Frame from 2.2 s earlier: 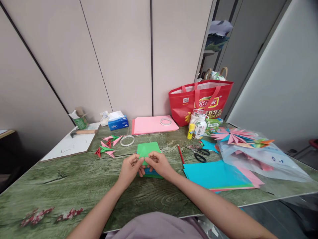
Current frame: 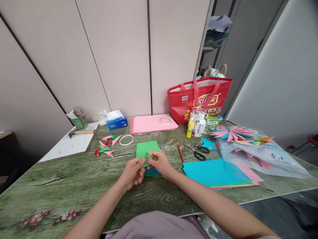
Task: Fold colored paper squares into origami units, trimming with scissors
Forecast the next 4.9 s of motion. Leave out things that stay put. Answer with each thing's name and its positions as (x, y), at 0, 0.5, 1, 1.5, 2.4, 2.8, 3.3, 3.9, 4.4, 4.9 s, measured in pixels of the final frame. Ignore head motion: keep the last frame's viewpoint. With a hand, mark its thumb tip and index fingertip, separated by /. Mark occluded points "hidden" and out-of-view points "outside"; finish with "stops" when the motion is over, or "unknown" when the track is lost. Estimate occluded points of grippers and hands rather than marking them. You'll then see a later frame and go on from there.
left hand: (146, 158)/(144, 167) (145, 161)/(145, 165) (148, 161)/(146, 166) (147, 160)/(146, 165) (147, 160)/(145, 161) (145, 158)/(143, 162) (141, 159)/(141, 157) (138, 160)/(141, 157) (142, 163)/(145, 160) (142, 162)/(144, 160)
right hand: (143, 159)/(148, 160) (146, 156)/(152, 158) (146, 156)/(149, 158) (145, 158)/(145, 155) (148, 154)/(151, 156) (145, 158)/(148, 158) (144, 160)/(146, 157) stops

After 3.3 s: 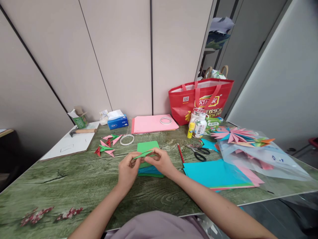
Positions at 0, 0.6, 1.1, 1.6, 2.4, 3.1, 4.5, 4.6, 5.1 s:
left hand: (142, 158)/(142, 157) (139, 160)/(142, 157) (142, 162)/(146, 159) (143, 161)/(145, 159) (144, 160)/(142, 156) (144, 162)/(143, 160) (145, 158)/(142, 160) (145, 159)/(142, 159) (147, 162)/(147, 163)

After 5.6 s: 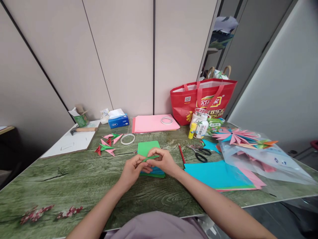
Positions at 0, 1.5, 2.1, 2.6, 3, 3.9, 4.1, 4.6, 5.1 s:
folded green paper piece: (149, 158) (147, 154) (138, 151) (138, 154) (137, 151) (133, 149) (132, 150) (131, 150) (128, 154)
black-handled scissors: (197, 152) (197, 152) (195, 151) (196, 147) (148, 147) (143, 162) (143, 164) (143, 165) (144, 167)
left hand: (149, 163)/(149, 163) (147, 159)/(148, 154) (142, 159)/(142, 149) (136, 150)/(142, 151) (135, 150)/(139, 151) (137, 153)/(137, 145) (137, 153)/(138, 145) (136, 154)/(137, 146) (132, 155)/(134, 149)
right hand: (148, 162)/(149, 158) (150, 155)/(148, 150) (205, 154)/(200, 150) (204, 148)/(199, 142) (153, 152)/(150, 143) (155, 163)/(141, 169) (155, 165)/(141, 172) (155, 165)/(142, 173) (154, 168)/(142, 176)

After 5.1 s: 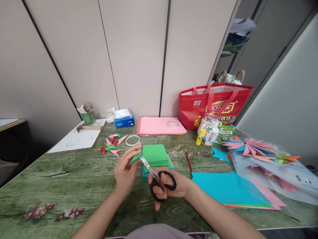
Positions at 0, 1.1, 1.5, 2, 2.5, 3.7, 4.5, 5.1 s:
folded green paper piece: (136, 158) (135, 161) (135, 159) (139, 153) (141, 153) (143, 153) stops
left hand: (139, 159)/(142, 153) (140, 159)/(142, 155) (139, 160)/(142, 154) (143, 157)/(142, 144) (145, 158)/(142, 141) (146, 160)/(144, 146) (146, 161)/(145, 147) (147, 161)/(146, 150)
right hand: (163, 176)/(149, 183) (159, 180)/(149, 187) (159, 179)/(151, 186) (161, 181)/(152, 184) (160, 178)/(152, 182) (154, 179)/(152, 179) stops

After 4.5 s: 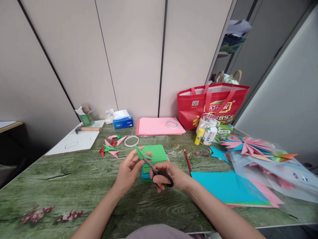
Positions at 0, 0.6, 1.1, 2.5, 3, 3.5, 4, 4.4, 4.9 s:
left hand: (145, 161)/(144, 148) (146, 162)/(145, 151) (145, 162)/(145, 151) (147, 163)/(146, 154) (147, 163)/(146, 156) (148, 165)/(147, 157) (148, 165)/(147, 157) (148, 163)/(147, 156) (142, 161)/(146, 153)

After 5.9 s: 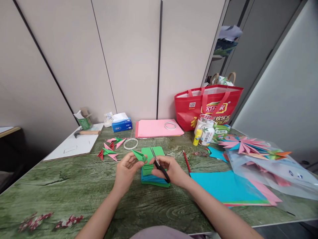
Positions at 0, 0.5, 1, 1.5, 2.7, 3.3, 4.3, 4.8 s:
folded green paper piece: (139, 156) (135, 158) (138, 153) (141, 156) (147, 163) (143, 162) (145, 164) (124, 148)
black-handled scissors: (158, 165) (155, 168) (163, 154) (181, 151) (185, 157) stops
left hand: (144, 162)/(142, 156) (143, 162)/(139, 162) (141, 158)/(143, 152) (144, 161)/(145, 153) (151, 167)/(153, 162) (150, 167)/(148, 167) (152, 169)/(149, 169) (130, 151)/(127, 150)
right hand: (152, 175)/(150, 167) (153, 172)/(150, 167) (164, 160)/(164, 150) (184, 151)/(186, 151) (152, 168)/(147, 159) (151, 173)/(148, 168) (148, 172)/(151, 174) (161, 158)/(158, 155)

